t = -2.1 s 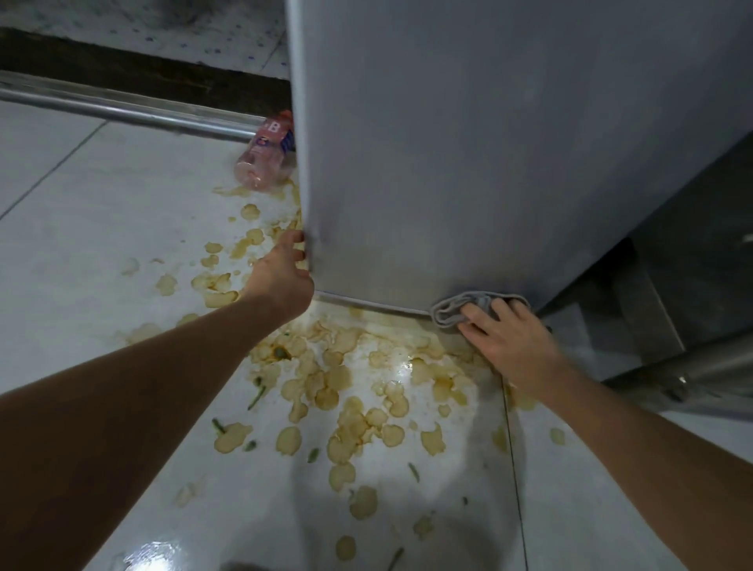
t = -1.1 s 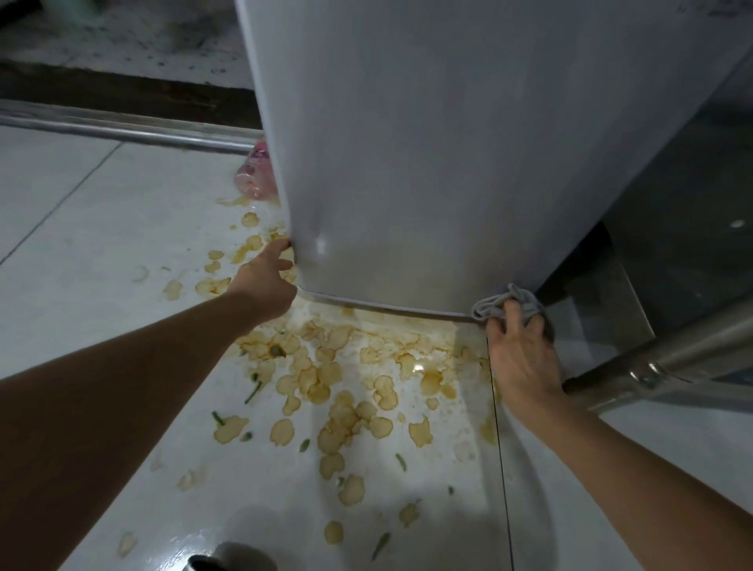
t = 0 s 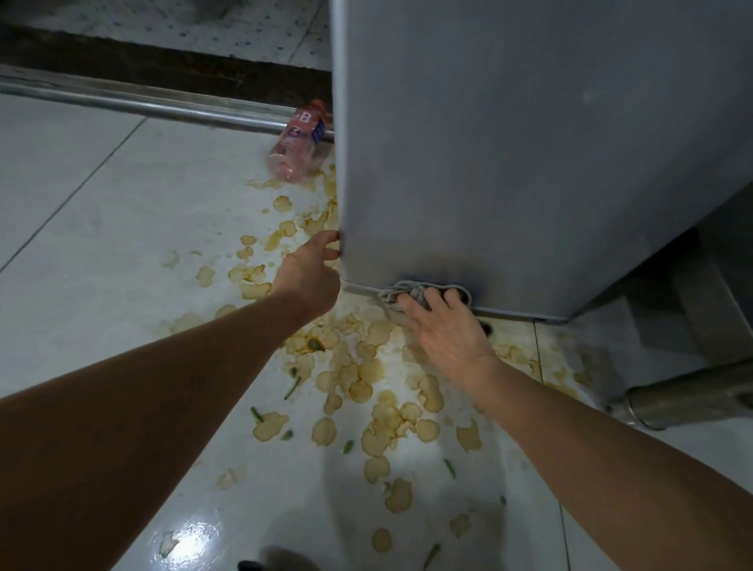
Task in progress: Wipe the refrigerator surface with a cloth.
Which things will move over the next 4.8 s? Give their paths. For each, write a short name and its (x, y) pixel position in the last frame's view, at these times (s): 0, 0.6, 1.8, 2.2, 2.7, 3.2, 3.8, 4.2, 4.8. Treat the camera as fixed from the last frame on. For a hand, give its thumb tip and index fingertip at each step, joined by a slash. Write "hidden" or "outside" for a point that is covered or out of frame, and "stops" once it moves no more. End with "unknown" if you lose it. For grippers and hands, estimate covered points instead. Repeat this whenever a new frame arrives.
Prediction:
gray cloth: (421, 294) (549, 313) (547, 326) (580, 288) (717, 172) outside outside hidden hidden
left hand: (322, 269)/(340, 230) (365, 277)/(338, 240) (579, 239)/(615, 217) (628, 229)/(647, 210) outside unknown
right hand: (425, 326)/(399, 294) (543, 350)/(533, 321) (558, 311)/(586, 292) (613, 271)/(629, 255) outside outside unknown

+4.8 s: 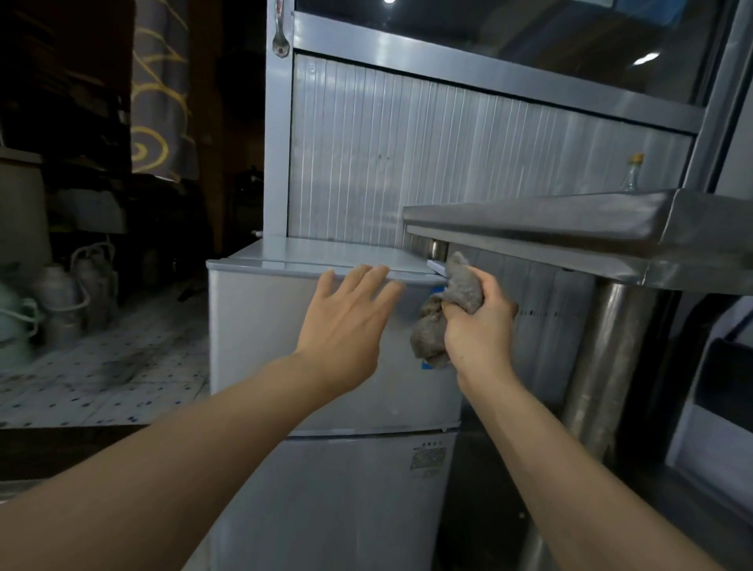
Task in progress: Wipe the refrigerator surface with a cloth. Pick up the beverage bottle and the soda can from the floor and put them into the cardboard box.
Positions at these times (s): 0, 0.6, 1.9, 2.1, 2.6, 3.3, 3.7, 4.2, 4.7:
gray cloth: (444, 311) (360, 241) (344, 253) stops
left hand: (374, 329)/(401, 273) (283, 232)/(280, 186) outside outside outside (75, 269)/(90, 275) (107, 385)/(121, 383) (174, 507)/(169, 491) (183, 522)/(167, 497)
right hand: (446, 296)/(459, 262) (359, 208)/(378, 181) outside/(138, 59) outside/(24, 43) outside/(65, 101) (115, 258)/(166, 274) (120, 378)/(163, 386) (153, 511)/(195, 505) (156, 540)/(200, 531)

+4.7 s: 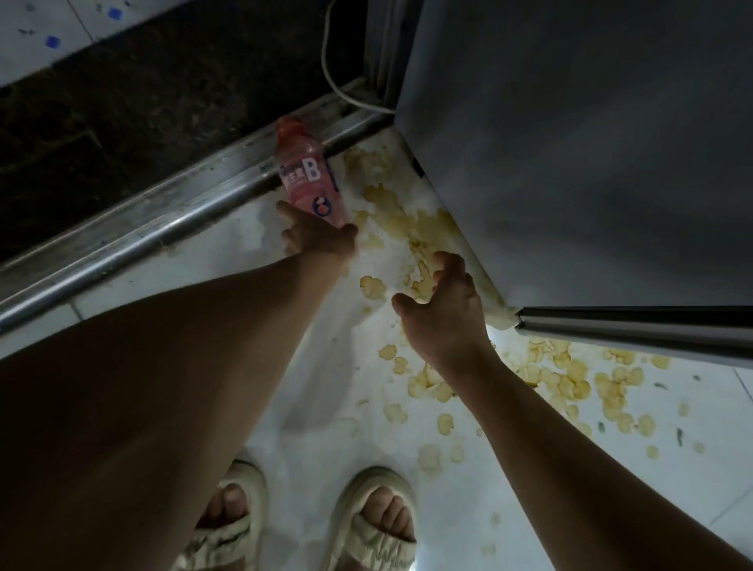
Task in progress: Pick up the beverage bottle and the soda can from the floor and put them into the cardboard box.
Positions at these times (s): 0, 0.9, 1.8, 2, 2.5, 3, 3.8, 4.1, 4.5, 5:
pink plastic beverage bottle: (311, 180) (296, 322) outside outside (588, 480) (616, 501) hidden hidden hidden hidden
left hand: (349, 225)/(278, 202) outside/(106, 533) outside outside outside/(599, 529) outside/(646, 561) unknown

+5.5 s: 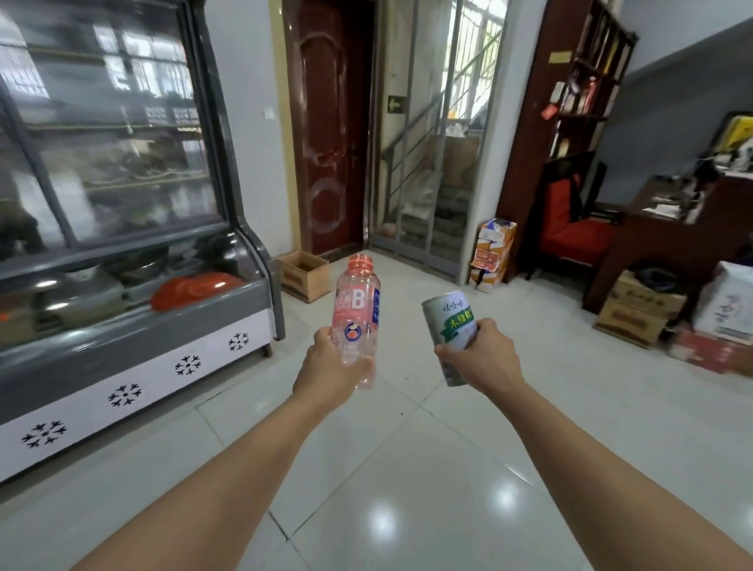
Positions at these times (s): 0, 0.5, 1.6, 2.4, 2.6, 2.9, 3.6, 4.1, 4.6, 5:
pink plastic beverage bottle: (356, 317) (424, 242) (421, 182) (409, 168) (400, 166) (385, 183) (389, 172) (381, 168) (355, 164) (340, 164)
white and green can: (453, 334) (487, 251) (455, 186) (430, 168) (421, 166) (406, 182) (408, 171) (399, 165) (372, 161) (352, 159)
left hand: (369, 356)/(336, 328) (434, 262)/(411, 247) (430, 191)/(415, 186) (419, 174)/(406, 172) (409, 173)/(398, 171) (395, 189)/(384, 188) (399, 177)/(388, 175) (391, 171)/(380, 171) (365, 167)/(355, 167) (348, 166)/(340, 167)
right hand: (435, 346)/(466, 333) (474, 258)/(495, 252) (449, 189)/(458, 188) (426, 171)/(432, 169) (418, 169)/(423, 169) (404, 186)/(408, 183) (406, 174)/(409, 173) (398, 168)/(399, 167) (370, 164)/(372, 163) (352, 162)/(351, 161)

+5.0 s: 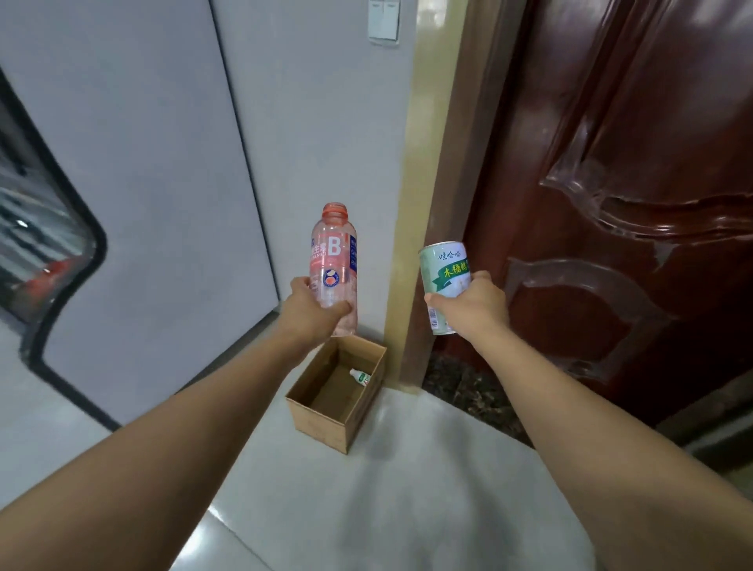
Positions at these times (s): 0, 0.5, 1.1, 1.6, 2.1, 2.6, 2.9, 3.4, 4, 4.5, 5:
pink plastic beverage bottle: (334, 267) (320, 270) (294, 294) (318, 342) (336, 393) (338, 411) (338, 409) (341, 409) (341, 409) (341, 409) hidden
white and green can: (447, 284) (420, 249) (349, 249) (344, 296) (348, 347) (350, 381) (350, 388) (354, 388) (354, 388) (354, 388) hidden
left hand: (349, 300)/(317, 279) (352, 281)/(319, 274) (317, 281)/(292, 285) (336, 315)/(317, 329) (346, 370)/(330, 384) (348, 393)/(335, 407) (348, 394)/(335, 406) (333, 363)/(319, 375) (284, 300)/(261, 314) (243, 282)/(200, 307) outside
right hand: (425, 294)/(460, 287) (405, 262)/(427, 251) (342, 260)/(355, 250) (339, 302)/(344, 295) (345, 353)/(350, 347) (348, 388)/(352, 378) (349, 392)/(353, 380) (341, 361)/(343, 349) (295, 295)/(292, 282) (256, 268)/(237, 245) (58, 362)/(21, 308)

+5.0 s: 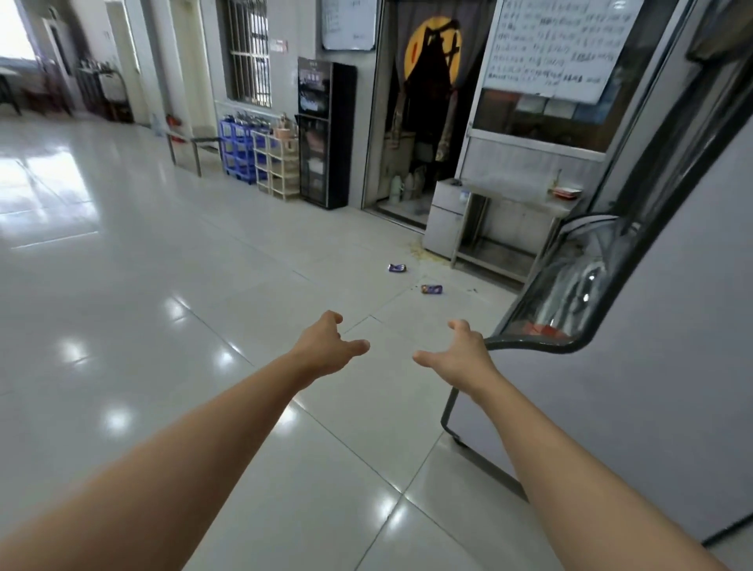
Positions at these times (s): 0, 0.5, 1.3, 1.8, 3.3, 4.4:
left hand: (368, 341)/(339, 317) (295, 267)/(285, 257) (311, 196)/(305, 193) (326, 178)/(323, 177) (406, 170)/(406, 173) (435, 209)/(436, 212)
right hand: (412, 350)/(450, 319) (335, 274)/(373, 258) (332, 199)/(355, 196) (342, 180)/(362, 182) (412, 174)/(426, 178) (433, 213)/(441, 219)

